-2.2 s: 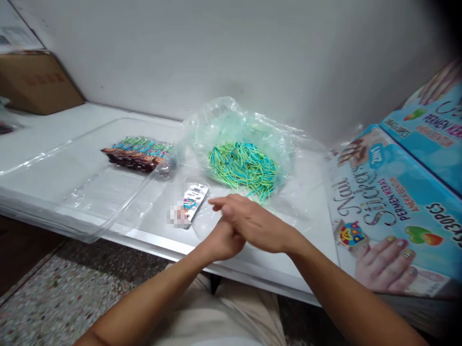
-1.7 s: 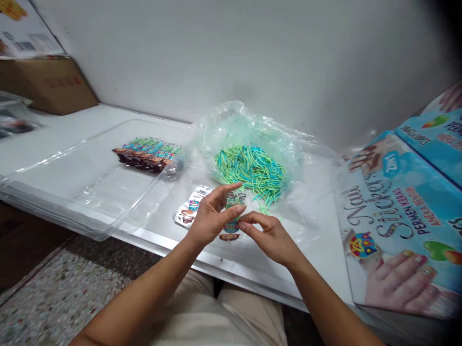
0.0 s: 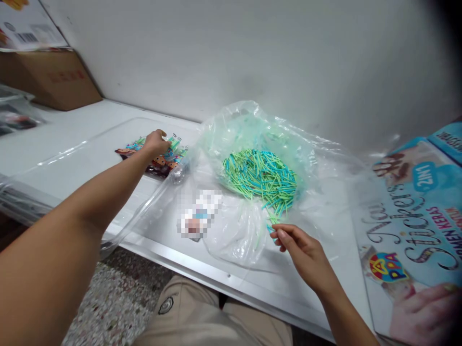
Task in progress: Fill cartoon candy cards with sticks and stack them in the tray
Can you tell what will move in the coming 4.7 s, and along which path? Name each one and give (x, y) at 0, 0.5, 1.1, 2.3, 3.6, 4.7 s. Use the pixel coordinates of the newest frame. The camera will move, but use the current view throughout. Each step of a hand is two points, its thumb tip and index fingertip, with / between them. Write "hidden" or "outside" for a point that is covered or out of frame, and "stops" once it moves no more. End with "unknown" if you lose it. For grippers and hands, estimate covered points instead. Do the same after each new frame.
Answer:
cartoon candy card: hidden (200, 212) (201, 214) (216, 239) (199, 222) (196, 208)
bunch of green and blue sticks: hidden hidden hidden (274, 228) (268, 218) (260, 231)
left hand: (173, 146)/(166, 138) (177, 153)/(179, 152) (198, 122)/(201, 118) (232, 222)/(220, 221) (205, 201)/(208, 192) (205, 185)/(202, 187)
right hand: (279, 231)/(273, 228) (257, 235)/(250, 233) (210, 205)/(219, 210) (286, 238)/(286, 243) (272, 219)/(273, 216) (259, 236)/(263, 240)

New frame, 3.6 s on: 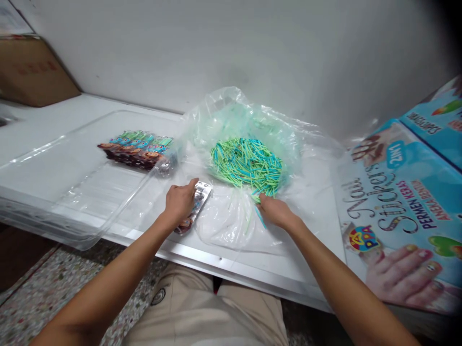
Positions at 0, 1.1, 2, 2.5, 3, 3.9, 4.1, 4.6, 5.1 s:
cartoon candy card: (188, 211) (183, 196) (190, 213) (195, 213) (218, 225) (220, 218) (222, 220) (225, 220) (226, 220)
bunch of green and blue sticks: (257, 204) (249, 217) (240, 190) (228, 193) (236, 203) (247, 219) (247, 224) (249, 225) (251, 229)
left hand: (194, 190)/(197, 182) (190, 173)/(188, 176) (198, 183)/(193, 186) (200, 189)/(204, 191) (225, 206)/(230, 210) (238, 210)/(237, 209) (244, 206)/(239, 210) (244, 213)/(242, 215) (247, 221)/(247, 221)
right hand: (260, 204)/(262, 202) (248, 221)/(252, 225) (240, 192)/(244, 191) (229, 198)/(231, 196) (235, 187)/(232, 189) (236, 220)/(240, 241) (235, 224)/(240, 245) (237, 225)/(233, 242) (234, 228)/(244, 252)

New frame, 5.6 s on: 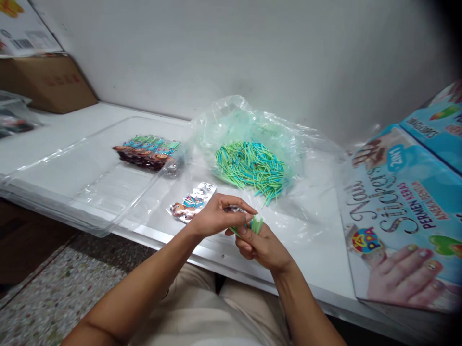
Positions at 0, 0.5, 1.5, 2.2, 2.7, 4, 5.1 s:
cartoon candy card: (232, 214) (233, 216) (235, 225) (239, 230) (241, 239) (241, 218) (245, 225)
bunch of green and blue sticks: (253, 226) (249, 231) (252, 232) (249, 231) (252, 211) (275, 225) (259, 226)
left hand: (252, 217)/(254, 216) (245, 225)/(244, 226) (248, 232)/(252, 231) (246, 237)/(256, 234) (242, 237)/(261, 234) (261, 205)/(255, 199) (243, 224)/(251, 223)
right hand: (238, 226)/(229, 237) (236, 232)/(224, 244) (236, 232)/(248, 249) (248, 233)/(236, 228) (252, 216)/(250, 216) (268, 226)/(273, 239) (259, 233)/(255, 221)

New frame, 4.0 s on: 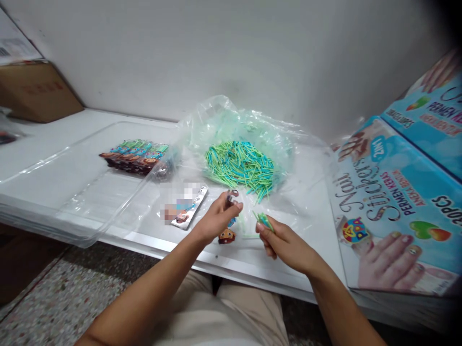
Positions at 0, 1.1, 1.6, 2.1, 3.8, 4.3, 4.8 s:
cartoon candy card: (230, 218) (235, 225) (225, 226) (213, 217) (144, 147) (151, 158) (146, 153)
bunch of green and blue sticks: (263, 222) (248, 224) (239, 218) (212, 209) (146, 139) (152, 149) hidden
left hand: (247, 203)/(243, 198) (231, 224)/(240, 222) (236, 222)/(236, 230) (223, 204)/(226, 201) (149, 138)/(143, 136) (157, 150)/(152, 145) (162, 119)/(164, 119)
right hand: (256, 224)/(262, 236) (247, 231)/(244, 220) (224, 220)/(227, 198) (218, 217)/(228, 179) (229, 214)/(225, 216) (222, 207)/(220, 209) (204, 190)/(209, 194)

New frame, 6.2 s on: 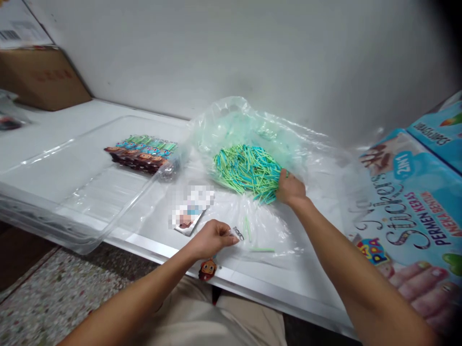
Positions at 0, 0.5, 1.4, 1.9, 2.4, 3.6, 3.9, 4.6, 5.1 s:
cartoon candy card: (219, 254) (216, 251) (214, 265) (213, 267) (207, 240) (230, 213) (227, 226) (229, 235) (230, 237)
bunch of green and blue sticks: hidden hidden hidden (258, 218) (268, 198) (249, 228) (255, 226) (253, 238) (252, 242)
left hand: (241, 241)/(223, 244) (238, 241)/(221, 244) (234, 260)/(221, 268) (233, 261)/(221, 269) (228, 230)/(226, 237) (234, 192)/(238, 197) (251, 218)/(246, 218) (250, 235)/(247, 236) (252, 238)/(250, 237)
right hand: (277, 191)/(281, 174) (272, 187)/(270, 176) (263, 236)/(261, 225) (264, 223)/(261, 221) (266, 203)/(268, 206) (253, 216)/(244, 223) (248, 226)/(244, 239) (244, 241)/(242, 256) (245, 247)/(243, 261)

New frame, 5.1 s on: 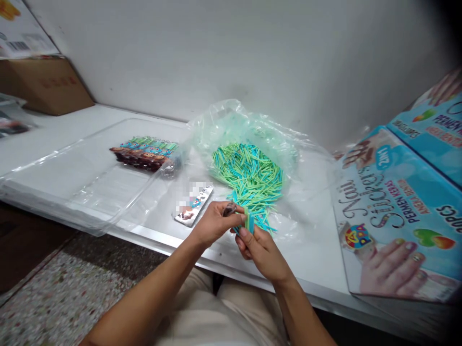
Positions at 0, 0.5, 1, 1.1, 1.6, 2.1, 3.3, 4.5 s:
bunch of green and blue sticks: (248, 224) (246, 225) (246, 229) (246, 229) (247, 232) (248, 228) (249, 212) (235, 211)
left hand: (248, 219)/(246, 219) (242, 219)/(244, 220) (244, 219)/(241, 221) (248, 221)/(244, 222) (256, 227)/(252, 224) (248, 219)/(245, 216) (241, 218)/(241, 222) (246, 222)/(248, 212)
right hand: (241, 228)/(241, 242) (241, 230)/(242, 247) (241, 232)/(242, 248) (242, 232)/(241, 247) (241, 237)/(237, 250) (245, 231)/(245, 245) (252, 222)/(256, 228) (222, 217)/(219, 183)

